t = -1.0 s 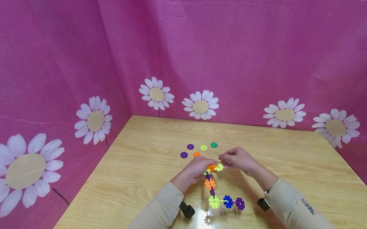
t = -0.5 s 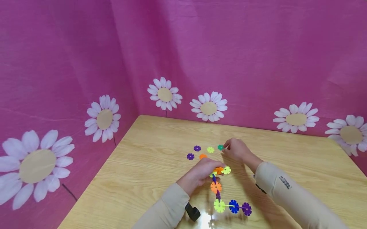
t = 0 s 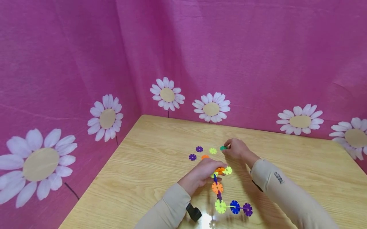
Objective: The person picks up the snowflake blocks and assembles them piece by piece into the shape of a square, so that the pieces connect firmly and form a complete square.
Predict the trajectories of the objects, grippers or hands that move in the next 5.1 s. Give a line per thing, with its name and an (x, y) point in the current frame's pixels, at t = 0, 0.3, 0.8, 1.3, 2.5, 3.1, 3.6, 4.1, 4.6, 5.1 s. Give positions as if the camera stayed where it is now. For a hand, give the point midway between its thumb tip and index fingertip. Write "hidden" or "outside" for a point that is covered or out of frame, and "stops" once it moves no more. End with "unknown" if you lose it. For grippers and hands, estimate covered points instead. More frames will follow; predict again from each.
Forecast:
green snowflake block: (223, 148) (225, 149) (229, 155) (234, 164) (235, 168) (232, 171) (232, 171) (233, 172) (234, 169) (232, 166)
right hand: (224, 148) (226, 147) (230, 151) (236, 160) (237, 165) (235, 170) (235, 171) (235, 171) (234, 167) (233, 165)

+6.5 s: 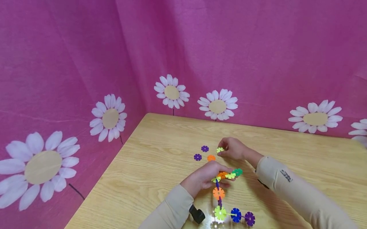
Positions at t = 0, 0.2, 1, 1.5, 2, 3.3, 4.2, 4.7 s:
multicolored snowflake block assembly: (218, 193) (218, 193) (219, 192) (218, 193) (217, 195) (215, 196) (214, 198) (198, 197)
green snowflake block: (237, 172) (237, 172) (238, 172) (238, 172) (239, 176) (238, 179) (239, 181) (221, 179)
yellow snowflake block: (220, 149) (222, 149) (240, 159) (251, 170) (250, 177) (248, 182) (248, 185) (230, 180)
left hand: (234, 169) (235, 170) (236, 168) (236, 170) (238, 174) (239, 177) (239, 178) (222, 177)
right hand: (220, 149) (221, 148) (240, 156) (252, 166) (252, 171) (248, 176) (247, 176) (228, 162)

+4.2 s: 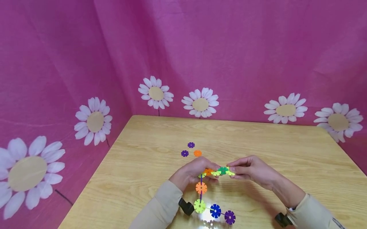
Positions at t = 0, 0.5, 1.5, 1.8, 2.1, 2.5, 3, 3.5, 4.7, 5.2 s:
multicolored snowflake block assembly: (201, 188) (187, 189) (177, 184) (179, 184) (179, 183) (187, 181) (198, 183) (205, 190) (208, 190) (210, 191)
green snowflake block: (223, 170) (207, 171) (195, 163) (197, 164) (197, 164) (201, 158) (207, 157) (207, 160) (203, 160) (204, 161)
yellow snowflake block: (230, 172) (215, 170) (202, 162) (204, 162) (204, 162) (208, 156) (212, 154) (211, 155) (206, 155) (208, 155)
orange snowflake block: (198, 153) (198, 153) (197, 153) (200, 154) (210, 155) (219, 156) (218, 151) (214, 151) (214, 156) (215, 157)
left hand: (223, 167) (207, 169) (196, 162) (198, 163) (198, 162) (201, 157) (209, 157) (212, 155) stops
right hand: (229, 165) (213, 155) (198, 152) (202, 152) (211, 152) (221, 155) (219, 151) (217, 151) (215, 158) (216, 158)

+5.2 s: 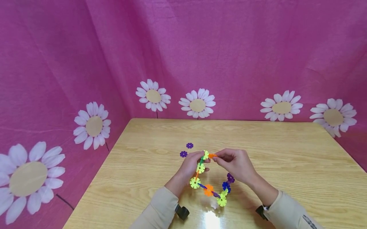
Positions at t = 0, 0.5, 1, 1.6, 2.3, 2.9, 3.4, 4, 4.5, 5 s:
multicolored snowflake block assembly: (209, 190) (211, 190) (212, 191) (224, 194) (217, 187) (214, 187) (215, 187) (217, 187) (217, 191) (217, 192)
green snowflake block: (202, 161) (204, 160) (205, 162) (206, 169) (195, 164) (194, 163) (195, 163) (196, 164) (198, 166) (198, 166)
yellow snowflake block: (206, 155) (208, 154) (209, 155) (207, 163) (194, 160) (192, 160) (193, 160) (195, 161) (197, 162) (198, 163)
orange snowflake block: (212, 156) (215, 155) (214, 157) (212, 160) (201, 157) (199, 157) (200, 157) (201, 158) (203, 160) (204, 160)
purple snowflake block: (189, 145) (189, 145) (189, 145) (189, 145) (189, 145) (189, 145) (196, 149) (211, 152) (213, 160) (212, 161)
left hand: (209, 153) (210, 152) (210, 155) (207, 158) (201, 153) (197, 151) (198, 151) (199, 153) (203, 155) (204, 156)
right hand: (214, 157) (216, 157) (215, 158) (213, 160) (208, 150) (192, 145) (198, 148) (213, 148) (215, 156) (214, 157)

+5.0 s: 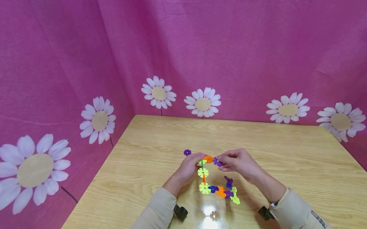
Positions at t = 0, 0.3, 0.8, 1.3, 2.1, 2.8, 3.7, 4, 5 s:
multicolored snowflake block assembly: (221, 191) (219, 193) (218, 193) (222, 195) (224, 194) (214, 191) stops
purple snowflake block: (218, 161) (217, 161) (218, 162) (220, 163) (214, 161) (208, 158) stops
purple snowflake block: (188, 152) (188, 152) (188, 152) (188, 152) (188, 152) (188, 152) (200, 148) (213, 150) (219, 160)
right hand: (219, 157) (218, 157) (219, 158) (219, 156) (213, 154) (196, 149) (204, 148) (215, 148) (222, 159)

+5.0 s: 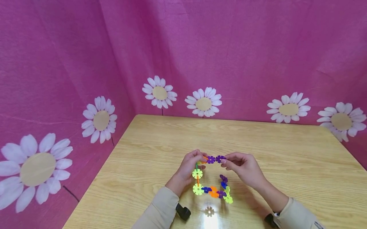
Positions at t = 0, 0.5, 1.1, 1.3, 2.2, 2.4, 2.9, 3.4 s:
multicolored snowflake block assembly: (214, 192) (212, 195) (214, 194) (212, 190) (212, 191) (213, 192) (217, 194) (222, 195)
green snowflake block: (197, 166) (197, 168) (197, 167) (194, 165) (196, 166) (196, 167) (200, 169) (205, 170)
yellow snowflake block: hidden (199, 164) (200, 163) (197, 161) (198, 163) (198, 163) (202, 166) (208, 167)
orange snowflake block: (205, 159) (206, 161) (206, 160) (203, 157) (204, 159) (204, 160) (208, 161) (213, 162)
purple snowflake block: (210, 160) (211, 162) (211, 161) (208, 157) (209, 160) (209, 161) (213, 163) (217, 164)
purple snowflake block: (220, 159) (220, 162) (220, 161) (216, 157) (217, 161) (218, 161) (222, 165) (227, 164)
left hand: (205, 158) (205, 159) (205, 159) (202, 157) (203, 159) (204, 160) (207, 161) (212, 162)
right hand: (223, 159) (222, 162) (222, 161) (230, 163) (230, 162) (230, 161) (230, 162) (234, 163)

